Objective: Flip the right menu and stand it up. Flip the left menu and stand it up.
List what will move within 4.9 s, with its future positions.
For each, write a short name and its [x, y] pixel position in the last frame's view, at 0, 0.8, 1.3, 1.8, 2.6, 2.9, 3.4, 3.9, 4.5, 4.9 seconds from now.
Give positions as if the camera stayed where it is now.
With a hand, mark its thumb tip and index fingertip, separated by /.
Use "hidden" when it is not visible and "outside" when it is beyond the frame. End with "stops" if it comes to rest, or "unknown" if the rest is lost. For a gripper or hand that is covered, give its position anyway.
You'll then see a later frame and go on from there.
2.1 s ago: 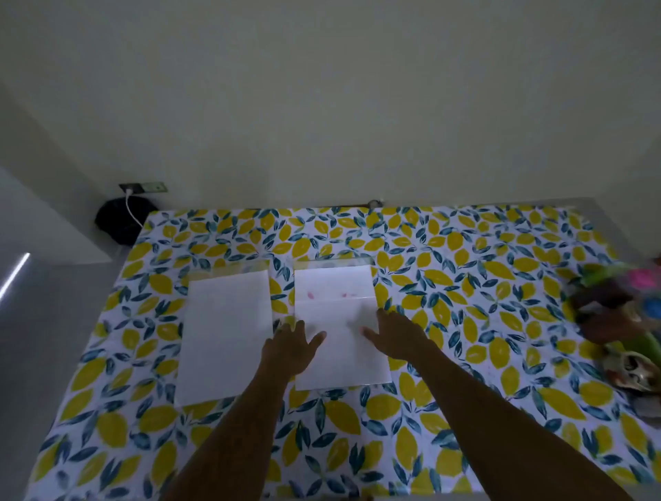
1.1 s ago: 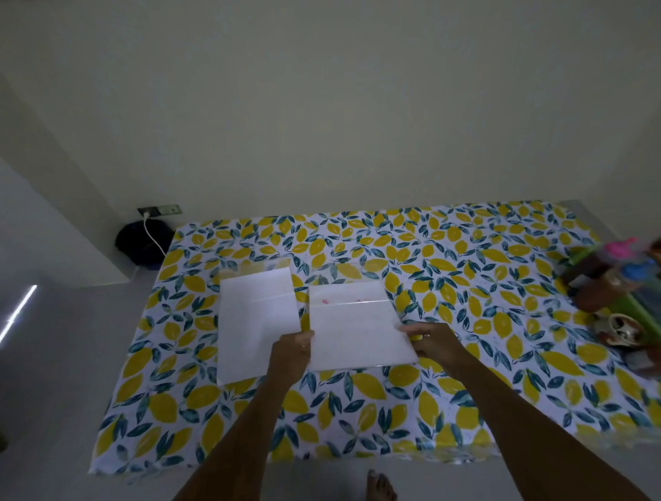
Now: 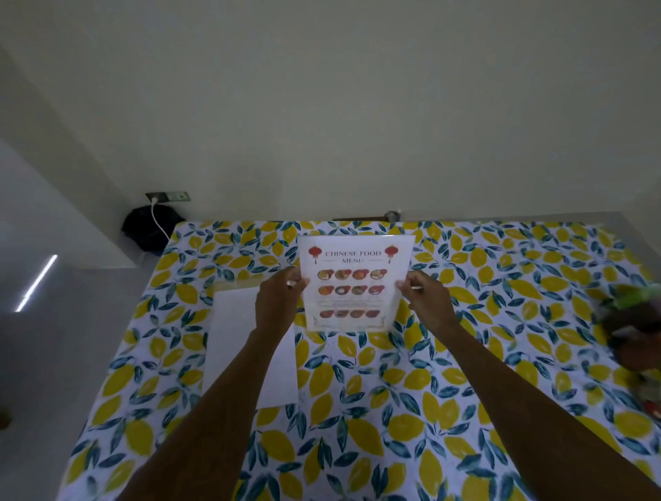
Thai food menu stand: [244, 341] [244, 341] [244, 341] [244, 341] [240, 369] [224, 402] [226, 334] [230, 293] [238, 285] [239, 284]
left hand: [306, 278]/[301, 278] [308, 291]/[302, 291] [228, 364]/[223, 350] [208, 372]/[201, 362] [180, 384]/[191, 372] [156, 422]/[166, 407] [156, 343]/[161, 347] [174, 292]/[171, 305] [182, 286]/[181, 298] [183, 287]/[186, 294]
right hand: [399, 282]/[404, 290] [396, 287]/[405, 286] [320, 364]/[332, 351] [282, 368]/[296, 355] [283, 381]/[281, 366] [272, 416]/[275, 395] [275, 342]/[278, 340] [281, 291]/[283, 301] [285, 286]/[285, 293] [285, 285]/[284, 289]

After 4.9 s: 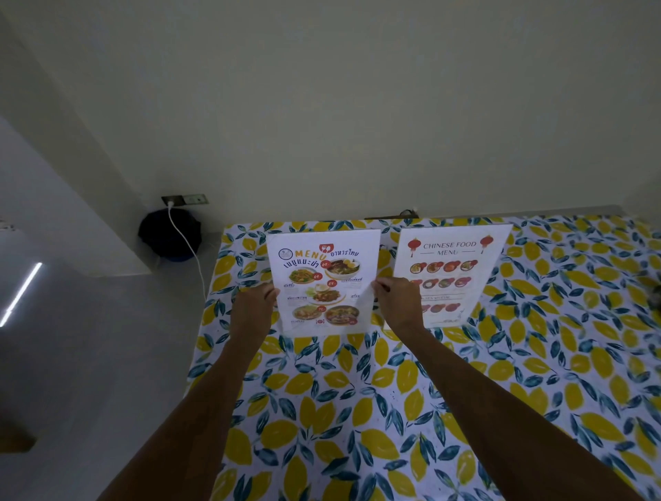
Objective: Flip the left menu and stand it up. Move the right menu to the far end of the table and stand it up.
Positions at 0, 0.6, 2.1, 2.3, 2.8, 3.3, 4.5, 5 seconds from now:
Chinese food menu stand: [445, 277] [445, 277] [438, 277] [442, 276] [499, 258] [616, 215] [650, 185] [643, 187]
left hand: [274, 289]/[275, 296] [286, 304]/[275, 295] [402, 298]/[391, 294] [407, 298]/[399, 294] [457, 281]/[451, 274] [577, 234]/[567, 226] [628, 199]/[621, 200] [621, 203]/[612, 202]
right hand: [377, 283]/[373, 288] [382, 292]/[382, 290] [480, 298]/[490, 302] [486, 295]/[498, 300] [549, 285]/[550, 287] outside outside outside

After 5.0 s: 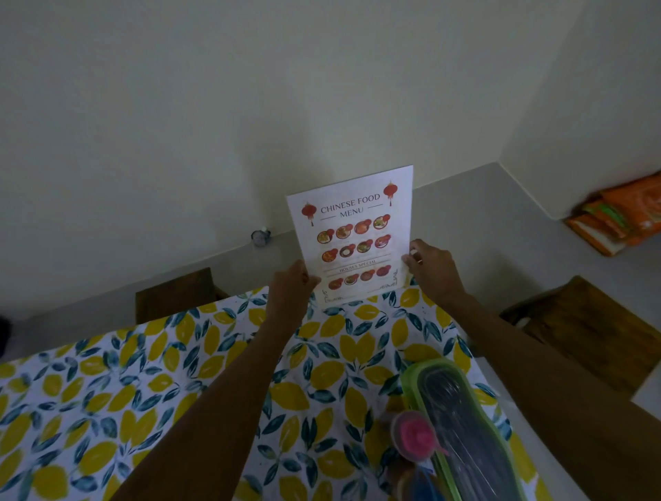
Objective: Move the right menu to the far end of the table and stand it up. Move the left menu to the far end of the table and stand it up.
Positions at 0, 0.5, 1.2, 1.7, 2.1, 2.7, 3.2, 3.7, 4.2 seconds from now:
Chinese food menu stand: [353, 241] [353, 244] [316, 299] [316, 299] [316, 299] hidden hidden hidden hidden
left hand: [316, 278]/[311, 275] [316, 293]/[292, 276] outside/[71, 493] outside outside outside outside outside outside
right hand: [405, 256]/[411, 257] [399, 272]/[411, 256] outside/[179, 446] outside outside outside outside outside outside

